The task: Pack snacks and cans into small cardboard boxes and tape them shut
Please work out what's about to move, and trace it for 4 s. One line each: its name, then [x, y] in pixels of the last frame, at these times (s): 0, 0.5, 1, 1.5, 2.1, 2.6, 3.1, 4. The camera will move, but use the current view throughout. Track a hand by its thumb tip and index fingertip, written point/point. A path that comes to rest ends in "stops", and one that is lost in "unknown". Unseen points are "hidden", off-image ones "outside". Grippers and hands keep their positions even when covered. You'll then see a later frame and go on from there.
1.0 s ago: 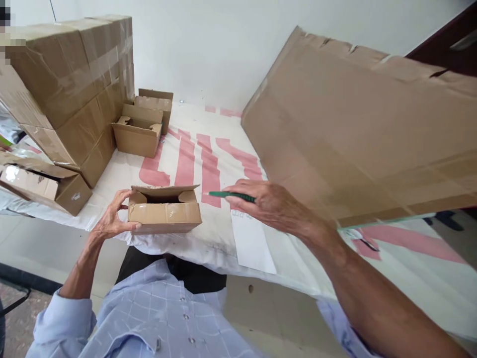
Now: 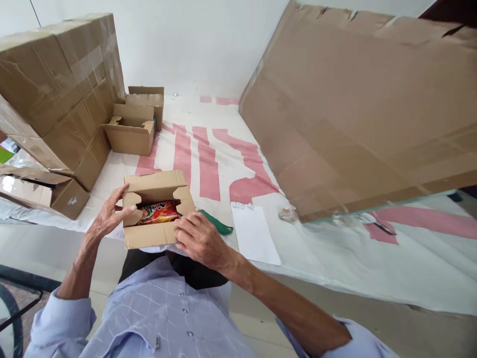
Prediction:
small cardboard box: [157, 209] [155, 207] [158, 211] [156, 209] [156, 209] [156, 209] [156, 209] [177, 203]
red snack packet: [159, 212] [159, 212] [151, 216] [157, 189] [152, 135] [152, 152] [144, 137] [134, 151]
left hand: [135, 206]/[130, 184] [140, 209]/[130, 184] [141, 229]/[128, 187] [136, 211]/[126, 167] [134, 132]/[130, 128] [142, 146]/[140, 151] [133, 144]/[127, 135] [128, 154]/[121, 149]
right hand: [173, 237]/[176, 239] [168, 214]/[170, 215] [160, 207]/[161, 214] [171, 174]/[172, 181] [178, 124]/[169, 126] [159, 146]/[163, 153] [154, 142]/[156, 138] [208, 191]/[200, 188]

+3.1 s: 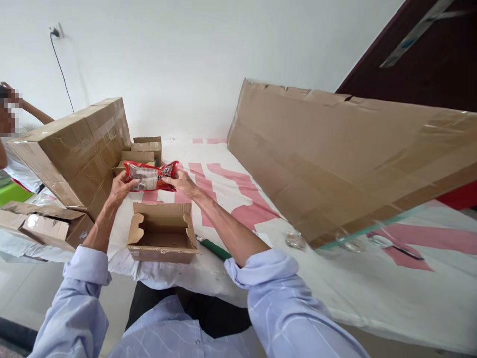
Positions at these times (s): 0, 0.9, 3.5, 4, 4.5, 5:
small cardboard box: [163, 234] [182, 232] [143, 179] [143, 167] [143, 174] [143, 174]
small cardboard box: [57, 227] [57, 227] [57, 227] [57, 227] [57, 227] [70, 233]
red snack packet: [151, 177] [142, 187] hidden hidden hidden hidden
left hand: [142, 182]/[137, 175] [137, 189]/[131, 185] [151, 191]/[150, 199] [146, 176]/[144, 181] [150, 183]/[148, 184] [69, 222]/[55, 217]
right hand: [159, 180]/[161, 177] [211, 221]/[203, 218] [154, 238]/[158, 222] [154, 239]/[157, 222] [156, 239]/[159, 224] [159, 242]/[160, 230]

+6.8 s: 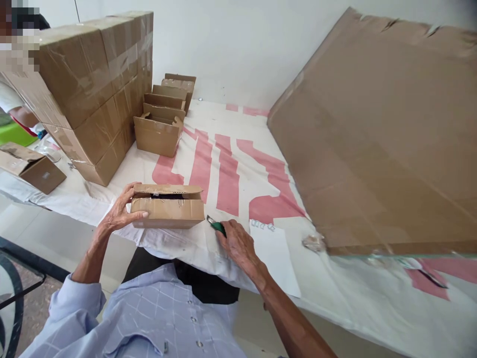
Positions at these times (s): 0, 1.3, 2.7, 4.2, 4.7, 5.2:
small cardboard box: [168, 207] [177, 213] [180, 213] [159, 195] [163, 196] [168, 198]
green utility knife: [218, 227] [238, 232] stops
crumpled wad of clear tape: [314, 244] [314, 244] [314, 244] [315, 223] [297, 222] [303, 222]
left hand: [148, 214]/[147, 195] [164, 227]/[161, 203] [155, 208]/[156, 210] [147, 191]/[148, 191] unknown
right hand: [220, 232]/[218, 229] [180, 175]/[183, 183] [159, 209]/[159, 218] [333, 223]/[325, 222] [316, 224]/[311, 224] [323, 224]/[319, 226]

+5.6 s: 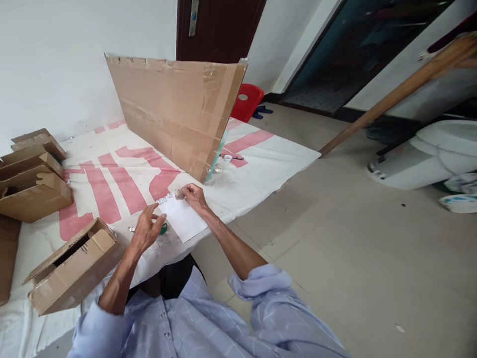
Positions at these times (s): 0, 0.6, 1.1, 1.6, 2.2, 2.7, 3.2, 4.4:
crumpled wad of clear tape: [179, 194] [155, 208] [139, 226] [128, 235] [122, 240] [118, 248] [122, 246] [113, 254]
left hand: [168, 215]/[163, 207] [154, 212]/[155, 203] [147, 226]/[151, 211] [138, 229]/[140, 216] [137, 234]/[140, 222] [133, 245]/[134, 230] [135, 240]/[141, 230] [139, 248]/[138, 230]
right hand: [181, 188]/[183, 192] [173, 195]/[170, 200] [150, 217]/[149, 222] [142, 222]/[143, 228] [137, 226]/[140, 231] [133, 234]/[143, 238] [133, 229]/[141, 232] [126, 242]/[133, 241]

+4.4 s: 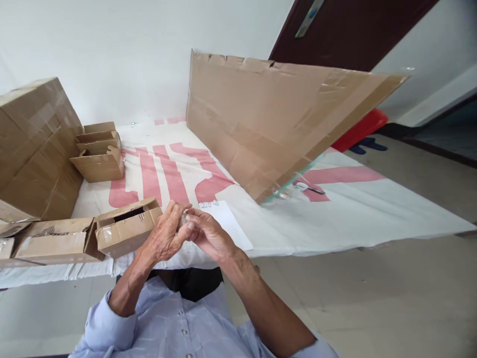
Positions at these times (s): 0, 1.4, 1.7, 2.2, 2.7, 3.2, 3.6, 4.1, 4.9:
small cardboard box: [128, 227] [128, 227] [128, 227] [128, 227] [141, 231] [137, 231] [138, 229] [144, 234] [148, 232]
crumpled wad of clear tape: [186, 218] [201, 211] [211, 213] [247, 198] [240, 202] [231, 208] stops
purple packet: hidden hidden hidden hidden hidden [124, 226] [124, 226] [124, 226] [133, 237]
left hand: [198, 226]/[198, 211] [199, 211]/[196, 215] [189, 203]/[195, 203] [134, 214]/[132, 203] [110, 235]/[112, 229] [103, 217]/[106, 219] [107, 216]/[110, 218] [127, 251]/[120, 211] [127, 240]/[118, 214]
right hand: [186, 216]/[187, 219] [192, 210]/[181, 216] [198, 216]/[181, 210] [240, 193]/[235, 197] [218, 200]/[220, 200] [157, 240]/[151, 237] [158, 243]/[152, 233] [156, 271]/[157, 273] [148, 226]/[148, 232]

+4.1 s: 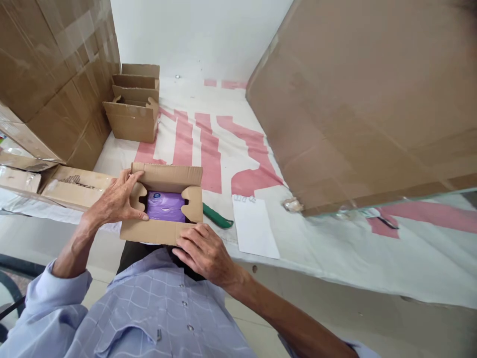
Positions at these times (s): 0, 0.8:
left hand: [146, 217]/[145, 174] [148, 207]/[142, 176]
right hand: [175, 247]/[175, 248] [172, 198]/[172, 205]

